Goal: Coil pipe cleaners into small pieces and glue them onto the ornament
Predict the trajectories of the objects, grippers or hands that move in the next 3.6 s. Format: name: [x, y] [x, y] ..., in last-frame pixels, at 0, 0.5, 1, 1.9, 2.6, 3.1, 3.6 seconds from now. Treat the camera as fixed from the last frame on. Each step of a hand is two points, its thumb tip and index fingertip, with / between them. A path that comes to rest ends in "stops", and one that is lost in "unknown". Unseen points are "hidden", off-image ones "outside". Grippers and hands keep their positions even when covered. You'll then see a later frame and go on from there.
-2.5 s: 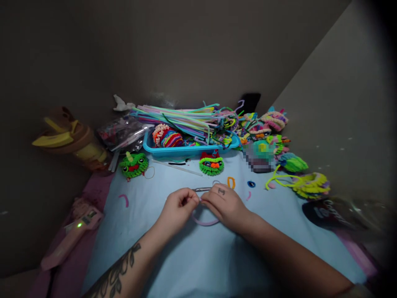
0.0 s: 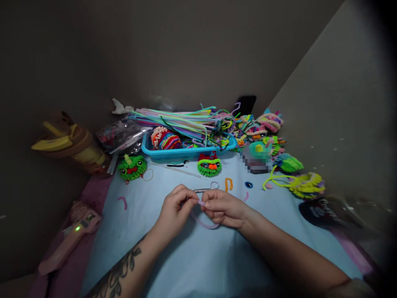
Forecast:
left hand: [196, 198]/[199, 205] [197, 202]/[202, 208] [198, 203]/[197, 211] [199, 201]/[197, 197] [202, 207]/[196, 211] [201, 203]/[193, 210] [198, 201]/[191, 208]
right hand: [204, 207]/[205, 207] [206, 207]/[205, 212] [200, 210]/[206, 212] [204, 196]/[204, 201] [208, 201]/[202, 205] [203, 199]/[198, 203] [201, 199]/[199, 202]

